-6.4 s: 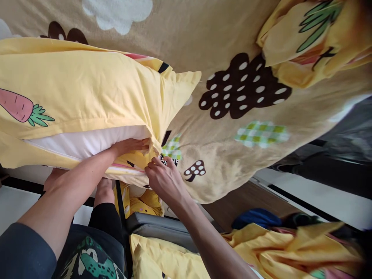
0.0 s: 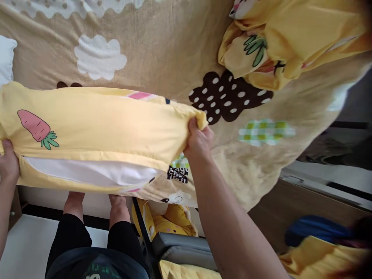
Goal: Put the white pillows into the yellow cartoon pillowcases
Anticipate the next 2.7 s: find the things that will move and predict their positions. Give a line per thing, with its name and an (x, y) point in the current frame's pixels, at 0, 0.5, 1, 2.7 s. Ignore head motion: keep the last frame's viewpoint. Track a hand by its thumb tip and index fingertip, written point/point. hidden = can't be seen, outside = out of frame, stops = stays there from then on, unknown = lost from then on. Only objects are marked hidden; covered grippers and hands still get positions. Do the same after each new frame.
white pillow in yellow cartoon pillowcase: (98, 138) (115, 128) (109, 143) (88, 150)

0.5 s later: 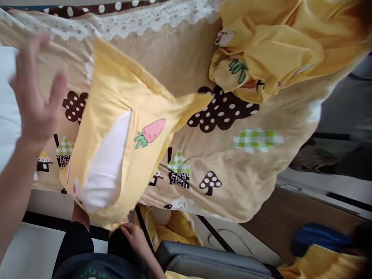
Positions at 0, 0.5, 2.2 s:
white pillow in yellow cartoon pillowcase: (121, 133) (116, 147) (95, 153)
right hand: (128, 214)/(130, 220) (155, 152)/(145, 153) (151, 135)/(146, 130)

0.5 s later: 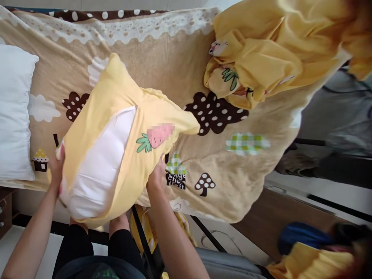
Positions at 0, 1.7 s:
white pillow in yellow cartoon pillowcase: (116, 147) (96, 153)
right hand: (155, 153)/(145, 154) (153, 136)/(148, 130)

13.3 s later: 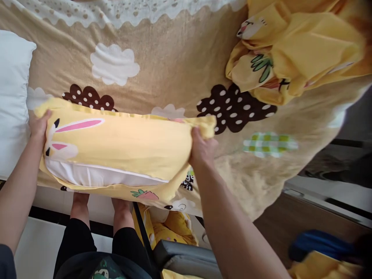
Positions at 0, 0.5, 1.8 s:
right hand: (189, 127)/(187, 135) (158, 142)/(164, 127) (155, 185)/(158, 183)

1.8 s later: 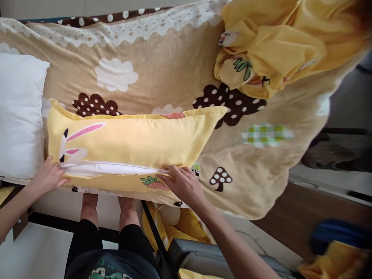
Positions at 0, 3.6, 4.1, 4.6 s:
white pillow in yellow cartoon pillowcase: (123, 150) (119, 167) (124, 153) (120, 141)
left hand: (65, 177)/(57, 177) outside/(7, 180) (50, 139)/(53, 142) (48, 110)/(42, 110)
right hand: (164, 175)/(167, 174) (250, 187)/(239, 191) (203, 152)/(193, 154) (201, 123)/(201, 124)

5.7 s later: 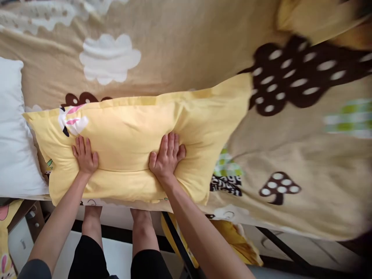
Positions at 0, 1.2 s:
white pillow in yellow cartoon pillowcase: (131, 147) (128, 158)
left hand: (96, 154)/(87, 140) (81, 179)/(78, 168)
right hand: (154, 153)/(167, 136) (169, 188)/(170, 175)

